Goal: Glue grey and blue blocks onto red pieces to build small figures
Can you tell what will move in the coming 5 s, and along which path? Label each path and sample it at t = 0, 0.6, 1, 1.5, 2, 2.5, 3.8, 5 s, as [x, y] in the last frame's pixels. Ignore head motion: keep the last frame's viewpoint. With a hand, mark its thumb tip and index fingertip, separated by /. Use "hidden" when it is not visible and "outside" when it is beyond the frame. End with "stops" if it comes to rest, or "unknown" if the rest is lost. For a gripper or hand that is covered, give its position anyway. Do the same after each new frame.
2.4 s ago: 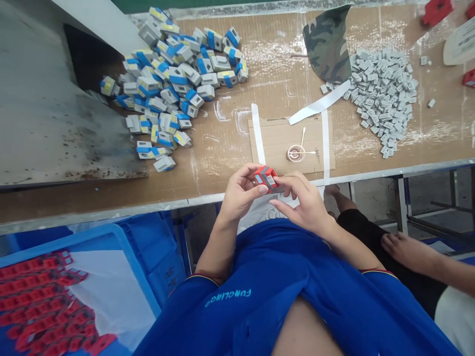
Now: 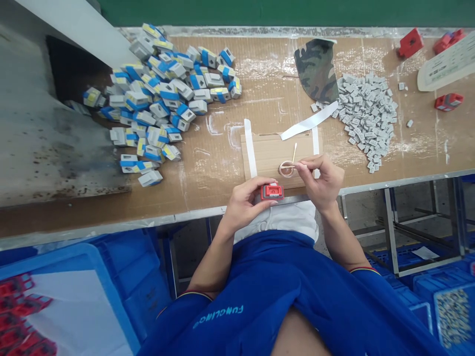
red toy body piece with windows: [272, 192] [273, 190] [273, 190] [274, 191] [274, 192] [275, 192] [272, 194] [186, 232]
grey, blue and yellow block: [151, 178] [151, 178] [151, 178] [151, 178] [151, 178] [151, 178] [151, 178] [198, 184]
cotton swab: [295, 166] [298, 179] [288, 186] [287, 184] [290, 189] [291, 192] [296, 167] [298, 164]
left hand: [278, 204]/[275, 184] [279, 202]/[276, 182] [281, 200]/[278, 183] [281, 201]/[278, 184] [281, 200]/[279, 184] [282, 201]/[279, 185] [279, 203]/[276, 185] [181, 245]/[190, 209]
right hand: [296, 165]/[300, 170] [307, 174]/[313, 178] [289, 185]/[293, 189] [286, 184]/[290, 190] [285, 188]/[293, 198] [286, 194]/[295, 203] [296, 164]/[294, 163] [205, 187]/[194, 183]

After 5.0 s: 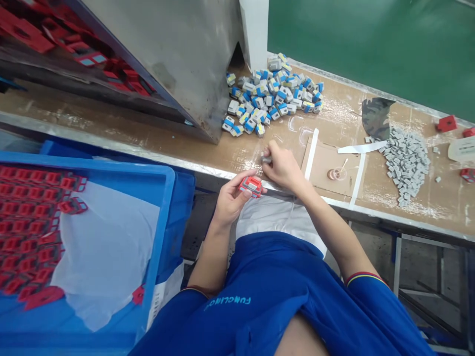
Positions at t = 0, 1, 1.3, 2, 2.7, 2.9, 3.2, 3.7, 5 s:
red toy body piece with windows: [252, 186] [298, 171] [300, 170] [309, 171] [318, 180] [317, 182] [310, 178] [306, 179] [300, 175]
grey, blue and yellow block: [266, 158] [312, 170] [312, 169] [318, 163] [323, 167] [322, 169] [314, 166] [307, 168] [300, 163]
left hand: [253, 191]/[256, 172] [303, 177]/[301, 166] [307, 175]/[304, 166] [315, 176]/[312, 164] [318, 191]/[322, 159] [318, 191]/[320, 163] [305, 190]/[308, 160] [300, 182]/[302, 164] [289, 182]/[297, 159]
right hand: [266, 164]/[262, 157] [310, 177]/[309, 168] [311, 178]/[310, 169] [306, 180]/[325, 149] [317, 187]/[323, 162] [318, 188]/[324, 164] [309, 187]/[322, 160] [294, 193]/[323, 158] [296, 189]/[310, 154]

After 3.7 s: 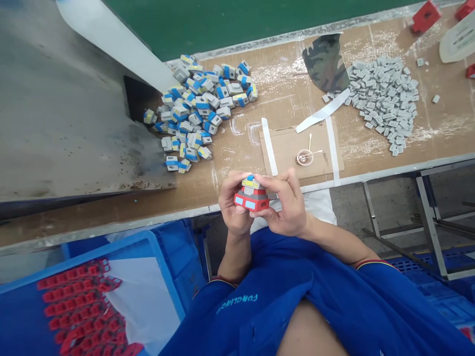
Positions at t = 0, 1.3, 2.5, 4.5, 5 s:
red toy body piece with windows: [251, 200] [239, 202] [231, 212] [237, 211] [240, 211]
grey, blue and yellow block: [251, 184] [236, 186] [226, 194] [235, 194] [237, 194]
left hand: [241, 211]/[248, 177] [228, 218]/[232, 182] [220, 228]/[223, 187] unknown
right hand: [246, 219]/[252, 172] [241, 219]/[234, 176] [234, 229]/[222, 190] [229, 229]/[228, 196] [237, 230]/[233, 194]

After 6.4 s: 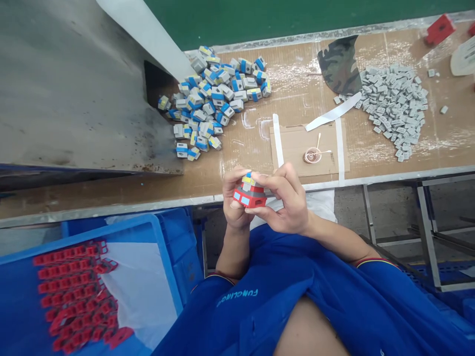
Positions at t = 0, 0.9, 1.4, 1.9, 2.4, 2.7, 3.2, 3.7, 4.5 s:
red toy body piece with windows: [249, 197] [250, 191] [251, 194] [253, 195] [255, 196] [264, 198] [272, 198] [267, 191] [264, 190]
grey, blue and yellow block: [249, 181] [251, 177] [252, 180] [254, 181] [255, 183] [266, 185] [273, 183] [269, 179] [259, 175]
left hand: [234, 205]/[243, 178] [237, 208]/[253, 173] [241, 211]/[256, 176] [249, 218]/[254, 176] [274, 213]/[256, 170] [283, 219]/[271, 173] [285, 215]/[270, 174] [278, 211]/[261, 164] [269, 207]/[257, 166]
right hand: [244, 211]/[248, 176] [251, 203]/[252, 174] [254, 204]/[254, 176] [261, 206]/[261, 176] [260, 203]/[252, 173] [263, 204]/[261, 175] [270, 209]/[270, 175] [269, 196]/[253, 174] [264, 200]/[255, 169]

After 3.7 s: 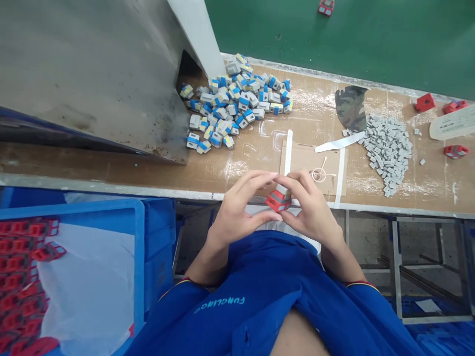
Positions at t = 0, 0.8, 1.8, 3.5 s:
red toy body piece with windows: [278, 200] [278, 199] [276, 200] outside
grey, blue and yellow block: [282, 189] [274, 184] [275, 185] [312, 2]
left hand: [286, 221]/[281, 174] [281, 216]/[279, 175] [276, 214]/[274, 178] outside
right hand: [276, 205]/[269, 181] [275, 208]/[278, 177] [273, 205]/[279, 181] [351, 170]/[339, 174]

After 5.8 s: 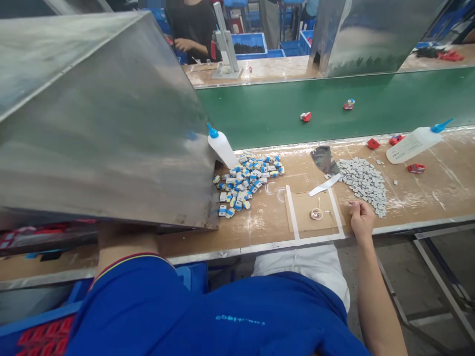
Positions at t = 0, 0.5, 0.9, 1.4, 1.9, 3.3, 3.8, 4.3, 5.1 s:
red toy body piece with windows: hidden [114, 298] [287, 272] [316, 234] [302, 226] [300, 220] stops
right hand: [354, 200]/[348, 204] [354, 200]/[348, 203] [359, 213]/[351, 211] [316, 242]/[319, 229] [314, 241]/[314, 228] [323, 206]/[320, 207] [320, 208]/[320, 215] [329, 201]/[328, 207] [331, 201]/[330, 204]

